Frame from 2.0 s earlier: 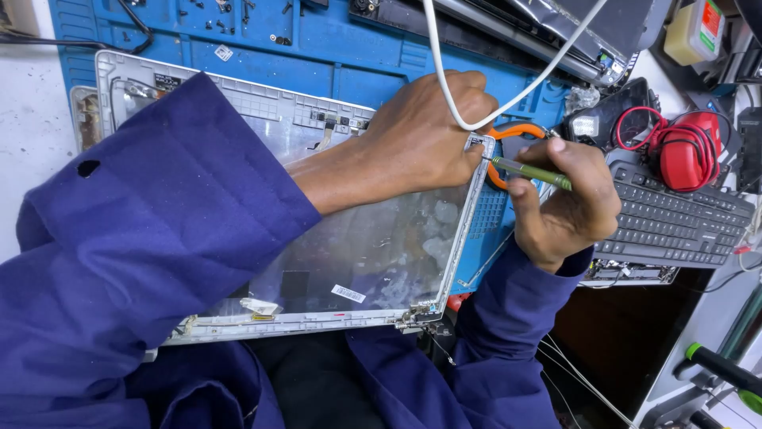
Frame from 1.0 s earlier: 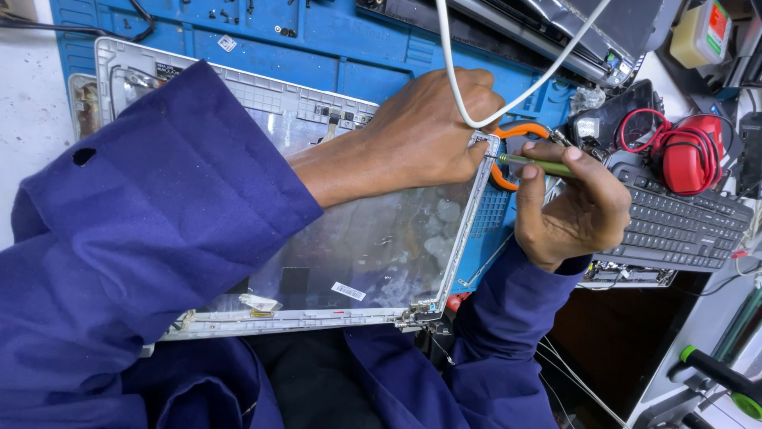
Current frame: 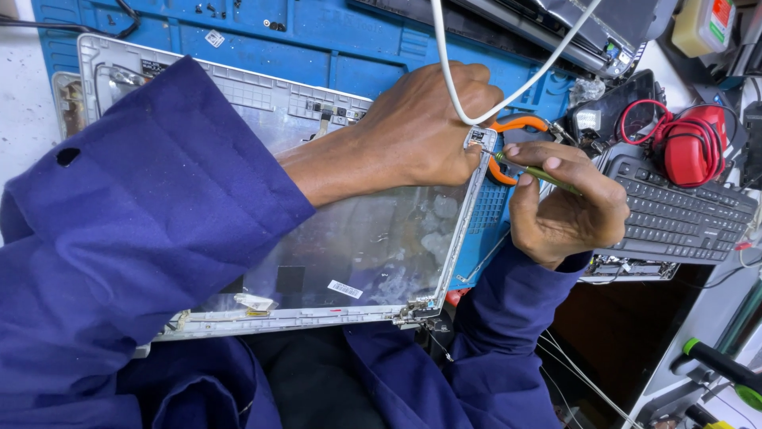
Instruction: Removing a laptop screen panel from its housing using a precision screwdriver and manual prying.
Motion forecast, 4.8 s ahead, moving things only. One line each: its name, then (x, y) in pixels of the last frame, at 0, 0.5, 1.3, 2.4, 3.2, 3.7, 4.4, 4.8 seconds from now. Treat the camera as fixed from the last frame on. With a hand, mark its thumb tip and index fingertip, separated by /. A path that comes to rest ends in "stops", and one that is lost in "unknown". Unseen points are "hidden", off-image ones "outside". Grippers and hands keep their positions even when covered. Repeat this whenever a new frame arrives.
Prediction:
green precision screwdriver: (536, 173) (534, 169) (532, 163) (529, 164) (526, 158) (544, 159) (612, 164) (635, 228)
silver laptop screen housing: (298, 212) (295, 211) (298, 211) (298, 210) (298, 209) (307, 202) (331, 203) (331, 203)
left hand: (476, 138)/(466, 130) (473, 139)/(467, 130) (472, 134)/(472, 122) (478, 131)/(471, 124) (482, 119)/(470, 124) (487, 118)/(476, 120) (372, 388)/(393, 349) (116, 376)/(95, 346)
right hand: (527, 169)/(560, 167) (522, 163)/(561, 157) (534, 178)/(576, 136) (535, 177)/(562, 151) (528, 159)/(563, 163) (528, 144)/(563, 158) (636, 146)/(607, 134) (652, 215)/(617, 226)

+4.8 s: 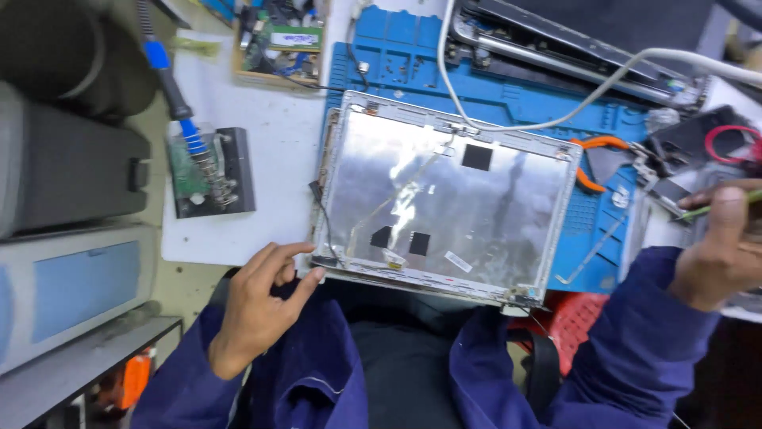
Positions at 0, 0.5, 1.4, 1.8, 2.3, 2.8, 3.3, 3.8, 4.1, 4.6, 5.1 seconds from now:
green precision screwdriver: (720, 205) (627, 237) (555, 384) (431, 347) (437, 335) (445, 335) (477, 304) (430, 194) (425, 265) (382, 281) (367, 296)
silver laptop screen housing: (443, 200) (426, 205) (457, 195) stops
metal hinge with long thin bracket: (599, 244) (605, 233) (485, 355) (415, 338) (424, 324) (433, 324) (441, 297) (406, 205) (404, 189) (416, 189) (352, 258)
black display cable with connector: (324, 217) (324, 217) (324, 217) (324, 217) (322, 216) (348, 307) (326, 308) (322, 311) (319, 311) (321, 312) (297, 309)
left hand: (319, 271)/(313, 249) (332, 277)/(328, 268) (309, 295)/(335, 283) (328, 291)/(327, 274) (335, 222)/(311, 227) (353, 292)/(347, 276) (341, 275)/(344, 256) (321, 270)/(336, 261) (319, 270)/(334, 262) (330, 264)/(338, 260) (333, 263)/(341, 256)
right hand: (733, 190)/(702, 207) (611, 223)/(623, 235) (572, 386)/(551, 355) (440, 339)/(439, 332) (449, 325)/(445, 318) (449, 327)/(454, 317) (482, 297)/(475, 292) (450, 193)/(435, 187) (433, 249)/(422, 238) (360, 257)/(375, 237) (366, 282)/(369, 258)

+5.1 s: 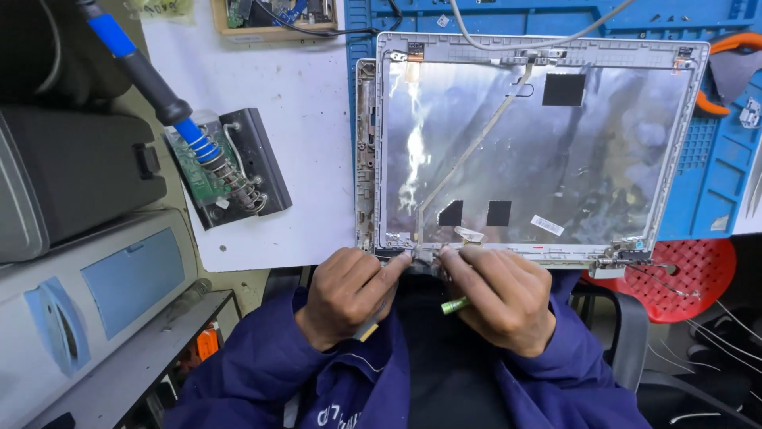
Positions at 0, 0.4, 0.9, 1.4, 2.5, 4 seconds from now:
green precision screwdriver: (455, 305) (434, 311) (474, 362) (517, 416) (422, 312) (421, 300)
metal hinge with long thin bracket: (426, 260) (395, 274) (387, 314) (432, 348) (385, 209) (408, 155)
black display cable with connector: (371, 324) (452, 335) (429, 304) (437, 300) (409, 190) (409, 190)
left hand: (401, 264)/(408, 254) (422, 303)/(424, 296) (426, 292)/(431, 297) (413, 275)/(411, 262) (365, 227)/(361, 201) (402, 232)/(403, 210)
right hand: (454, 291)/(446, 255) (430, 289)/(413, 262) (415, 373)/(418, 371) (455, 390)/(466, 380) (418, 267)/(406, 269) (424, 273)/(415, 260)

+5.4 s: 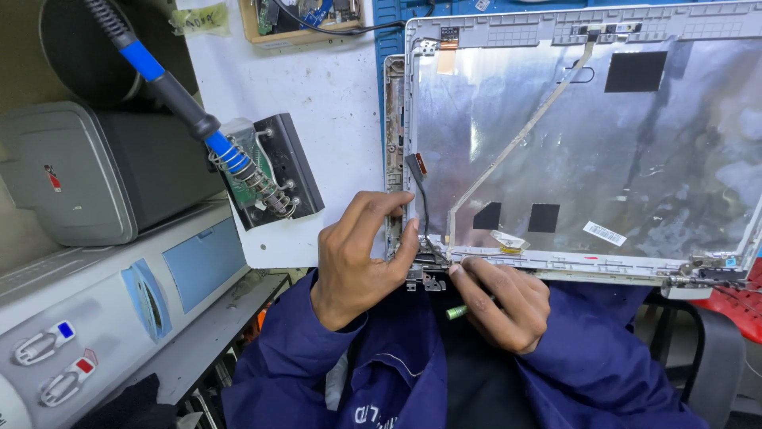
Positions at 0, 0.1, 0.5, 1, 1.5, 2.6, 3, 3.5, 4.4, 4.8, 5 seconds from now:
green precision screwdriver: (458, 312) (458, 312) (457, 307) (456, 314) (455, 306) (470, 308) (470, 306) (468, 313) (451, 242) (506, 264) (484, 304)
silver laptop screen housing: (586, 145) (586, 145) (586, 145) (586, 145) (586, 145) (612, 148) (613, 146) (605, 147) (595, 146) stops
metal hinge with long thin bracket: (412, 191) (413, 190) (411, 190) (405, 183) (411, 187) (425, 179) (426, 180) (418, 179) (410, 175) stops
black display cable with connector: (424, 199) (424, 199) (424, 199) (424, 199) (424, 199) (424, 199) (424, 199) (424, 199) (420, 201) (519, 207) (523, 223)
left hand: (412, 217)/(410, 198) (413, 218)/(411, 193) (408, 208)/(413, 182) (378, 156)/(388, 123) (437, 79)/(428, 38) (421, 71)/(434, 45) (413, 75)/(435, 53) (409, 80)/(433, 55) (403, 81)/(429, 55) stops
right hand: (466, 297)/(453, 270) (468, 298)/(455, 270) (461, 297)/(449, 265) (463, 318)/(454, 271) (466, 310)/(454, 268) (487, 276)/(467, 265) (490, 283)/(468, 265) (472, 298)/(447, 272) (432, 219)/(427, 229) (475, 236)/(457, 233) (494, 278)/(457, 248)

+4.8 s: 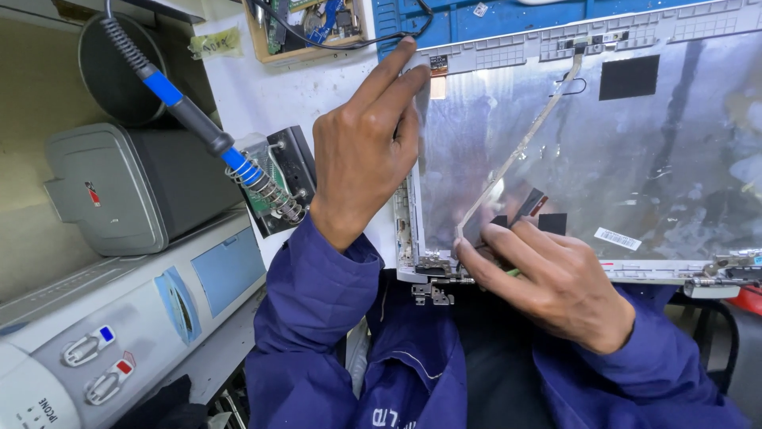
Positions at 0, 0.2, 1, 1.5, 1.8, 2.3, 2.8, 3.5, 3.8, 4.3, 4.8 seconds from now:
green precision screwdriver: (512, 273) (493, 313) (456, 306) (459, 312) (457, 307) (457, 307) (457, 304) (478, 294) (488, 304) (496, 322) (495, 328)
silver laptop screen housing: (601, 151) (599, 151) (592, 150) (594, 150) (595, 150) (593, 150) (591, 150) (593, 149) (598, 151) (598, 165) (597, 166)
metal hinge with long thin bracket: (417, 191) (416, 191) (415, 189) (415, 187) (415, 188) (414, 188) (413, 189) (414, 188) (420, 199) (423, 220) (424, 226)
black display cable with connector: (520, 217) (528, 232) (494, 243) (496, 247) (499, 247) (492, 246) (500, 247) (503, 243) (504, 248) (511, 254) (507, 257)
left hand: (400, 101)/(425, 72) (399, 100)/(423, 71) (402, 96)/(417, 47) (404, 106)/(421, 66) (404, 108)/(420, 71) (400, 112)/(421, 75) (415, 110)/(419, 77) (417, 148)/(415, 105) (417, 158)/(416, 122) (410, 149)/(407, 137) (410, 135)/(396, 109)
right hand: (480, 246)/(462, 244) (503, 286)/(464, 258) (459, 269)/(437, 258) (457, 274)/(441, 269) (446, 272)/(441, 258) (451, 271)/(441, 259) (449, 275)/(440, 256) (463, 266)/(441, 255) (469, 276)/(457, 270) (491, 302)/(472, 287) (488, 308)/(473, 289)

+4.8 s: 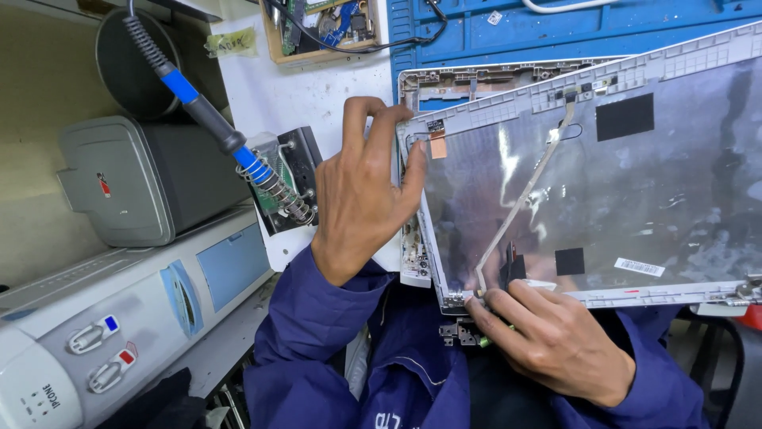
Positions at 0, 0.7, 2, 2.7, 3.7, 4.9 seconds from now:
green precision screwdriver: (494, 337) (497, 332) (496, 335) (519, 337) (509, 309) (513, 318)
silver laptop screen housing: (604, 181) (584, 162) (583, 162) (578, 163) (563, 168) (551, 174)
black display cable with connector: (510, 267) (517, 263) (518, 267) (559, 290) (568, 286) (559, 304)
left hand: (418, 143)/(405, 116) (383, 137)/(395, 113) (392, 134)/(397, 118) (394, 132)/(394, 120) (390, 138)/(394, 119) (384, 146)/(383, 118)
right hand: (488, 316)/(474, 297) (492, 307)/(471, 292) (489, 312)/(472, 294) (511, 325)/(486, 300) (521, 289)/(496, 277) (495, 312)/(475, 298)

